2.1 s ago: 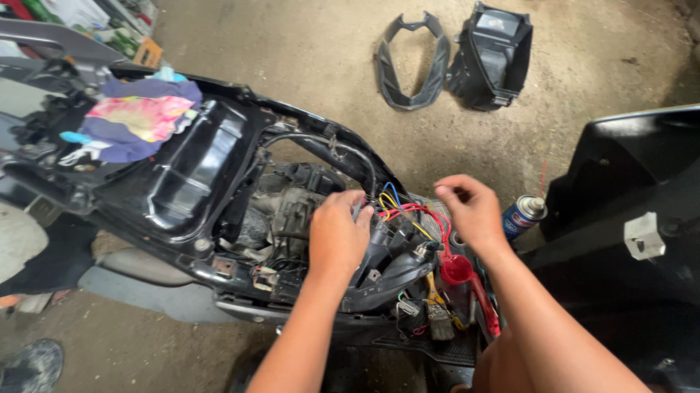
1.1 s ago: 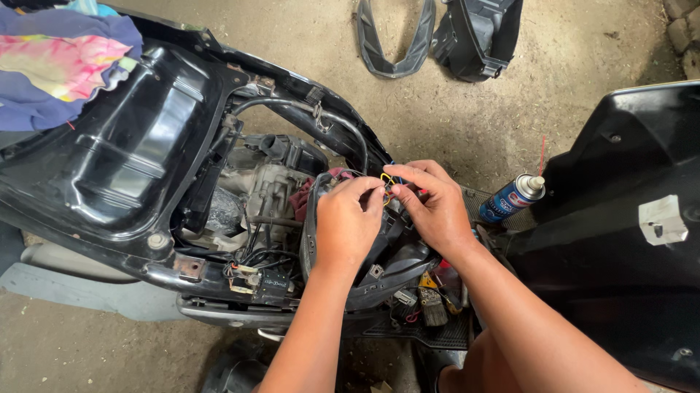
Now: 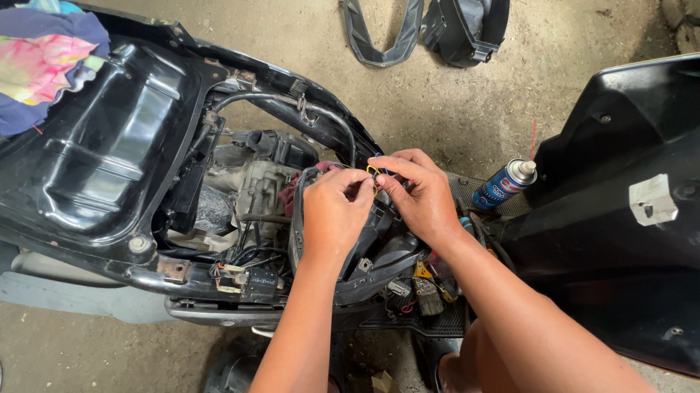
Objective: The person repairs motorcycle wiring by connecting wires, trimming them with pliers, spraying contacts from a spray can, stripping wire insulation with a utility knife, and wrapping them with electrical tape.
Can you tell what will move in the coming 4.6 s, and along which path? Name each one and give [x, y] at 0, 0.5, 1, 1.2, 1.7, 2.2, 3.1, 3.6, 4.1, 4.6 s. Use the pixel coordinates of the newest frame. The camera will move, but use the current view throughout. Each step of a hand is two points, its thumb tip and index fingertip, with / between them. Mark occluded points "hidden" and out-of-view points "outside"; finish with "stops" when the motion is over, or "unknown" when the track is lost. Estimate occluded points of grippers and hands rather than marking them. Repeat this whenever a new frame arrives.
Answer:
black electrical tape roll: hidden hidden hidden hidden hidden [450, 203] hidden hidden hidden [461, 133]
bundle of red, yellow and blue wires: [375, 181] [374, 181] [373, 183] [373, 183] [379, 180] [390, 176] [378, 181] stops
left hand: [370, 181]/[367, 178] [372, 179]/[369, 178] [367, 183]/[371, 184] [368, 182]/[370, 183] [374, 174]/[371, 170] [364, 165]/[360, 173] [350, 160]/[350, 161] [362, 164]/[356, 167] [361, 169]/[359, 168] [342, 155]/[343, 164]
right hand: [378, 180]/[374, 160] [375, 182]/[373, 161] [374, 181]/[372, 162] [375, 181]/[373, 163] [385, 169]/[376, 158] [458, 141]/[452, 134] [433, 212]/[437, 196] [442, 210]/[449, 192] [444, 206]/[457, 189] [457, 142]/[474, 125]

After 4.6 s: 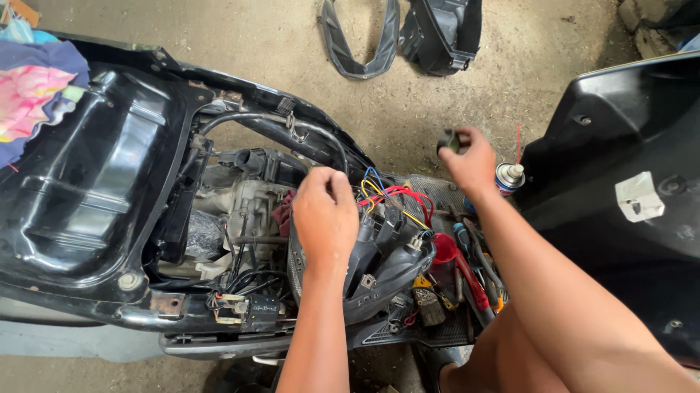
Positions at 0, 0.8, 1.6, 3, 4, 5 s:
black electrical tape roll: [448, 142] [409, 200] [402, 209] [401, 212] [405, 204] [397, 190]
left hand: [337, 172]/[338, 181] [389, 200]/[384, 197] [374, 209]/[367, 210] [357, 210]/[352, 213] [384, 212]/[338, 181] [368, 213]/[350, 188]
right hand: [445, 151]/[460, 133] [416, 216]/[392, 185] [392, 219]/[385, 198] [387, 219]/[379, 206] [396, 208]/[394, 198] [395, 210]/[392, 179]

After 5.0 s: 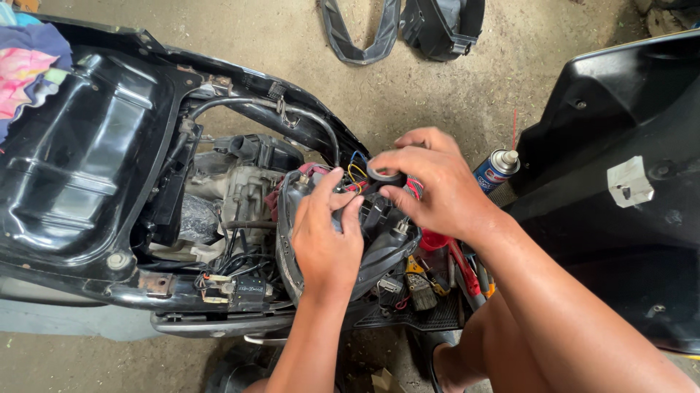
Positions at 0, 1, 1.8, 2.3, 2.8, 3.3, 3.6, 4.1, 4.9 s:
black electrical tape roll: [384, 172] [376, 159] [389, 160] [453, 151] [444, 199] [434, 203] hidden hidden hidden
bundle of red, yellow and blue wires: [357, 180] [359, 182] [361, 172] [374, 173] [365, 180] [359, 178] [359, 181] [354, 186] [354, 175]
short strip of black tape: hidden hidden hidden [358, 173] [338, 163] [343, 161] [352, 162] [351, 162] [360, 171]
left hand: [356, 196]/[337, 171] [372, 196]/[352, 168] [380, 190]/[378, 192] [363, 183]/[360, 168] [332, 194]/[338, 152] [337, 200]/[343, 153] [345, 203]/[354, 156] [343, 204]/[349, 152] [345, 185]/[331, 153]
right hand: [384, 193]/[378, 161] [377, 189]/[376, 173] [393, 188]/[383, 177] [444, 162]/[447, 150] [451, 206]/[443, 197] [439, 160]/[436, 155] [380, 154]/[369, 139] [366, 161]/[357, 150] [369, 176]/[369, 179]

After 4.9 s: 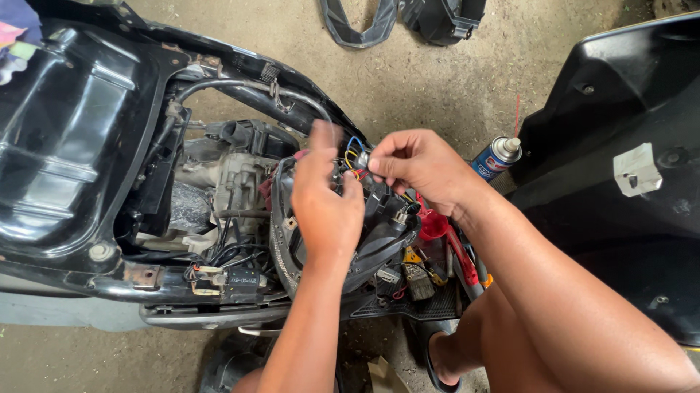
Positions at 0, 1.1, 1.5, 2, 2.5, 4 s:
left hand: [347, 174]/[331, 139] [347, 160]/[347, 152] [346, 153]/[345, 154] [341, 159]/[334, 151] [350, 158]/[348, 155] [361, 160]/[353, 151]
right hand: [372, 165]/[371, 167] [359, 160]/[363, 160] [358, 160]/[364, 161] [360, 161]/[366, 162] [361, 161]/[366, 162] [364, 157]/[368, 154]

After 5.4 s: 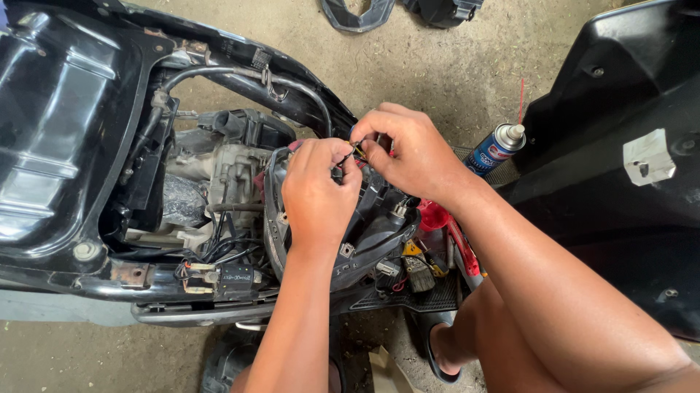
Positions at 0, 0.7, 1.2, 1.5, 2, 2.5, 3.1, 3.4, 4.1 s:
left hand: [348, 159]/[343, 150] [345, 158]/[344, 163] [353, 162]/[350, 165] [349, 161]/[346, 160] [354, 155]/[338, 155] [351, 155]/[317, 120] [350, 166]/[336, 131] [347, 160]/[342, 129] [346, 149]/[324, 110]
right hand: [367, 145]/[360, 139] [355, 124]/[361, 137] [342, 136]/[347, 138] [340, 132]/[350, 136] [339, 130]/[345, 132] [347, 145]/[347, 150] [374, 152]/[358, 135] [362, 146]/[359, 138] [361, 149]/[359, 142]

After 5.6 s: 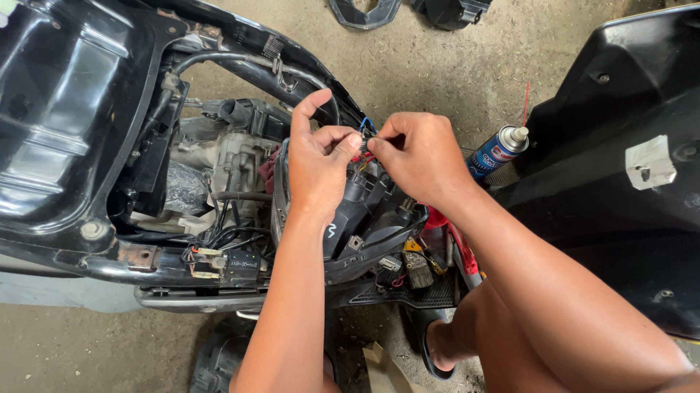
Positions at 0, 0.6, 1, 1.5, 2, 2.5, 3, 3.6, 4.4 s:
left hand: [359, 138]/[327, 95] [363, 145]/[329, 88] [357, 146]/[346, 93] [351, 143]/[352, 101] [349, 139]/[355, 106] [357, 147]/[366, 110] [358, 149]/[370, 113] [356, 148]/[365, 111] [357, 145]/[354, 108]
right hand: [373, 143]/[382, 144] [374, 143]/[391, 142] [392, 133]/[371, 125] [386, 135]/[379, 139] [389, 132]/[366, 136] [367, 121]/[370, 130] [362, 124]/[371, 133] [365, 121]/[368, 128] [359, 133]/[362, 134]

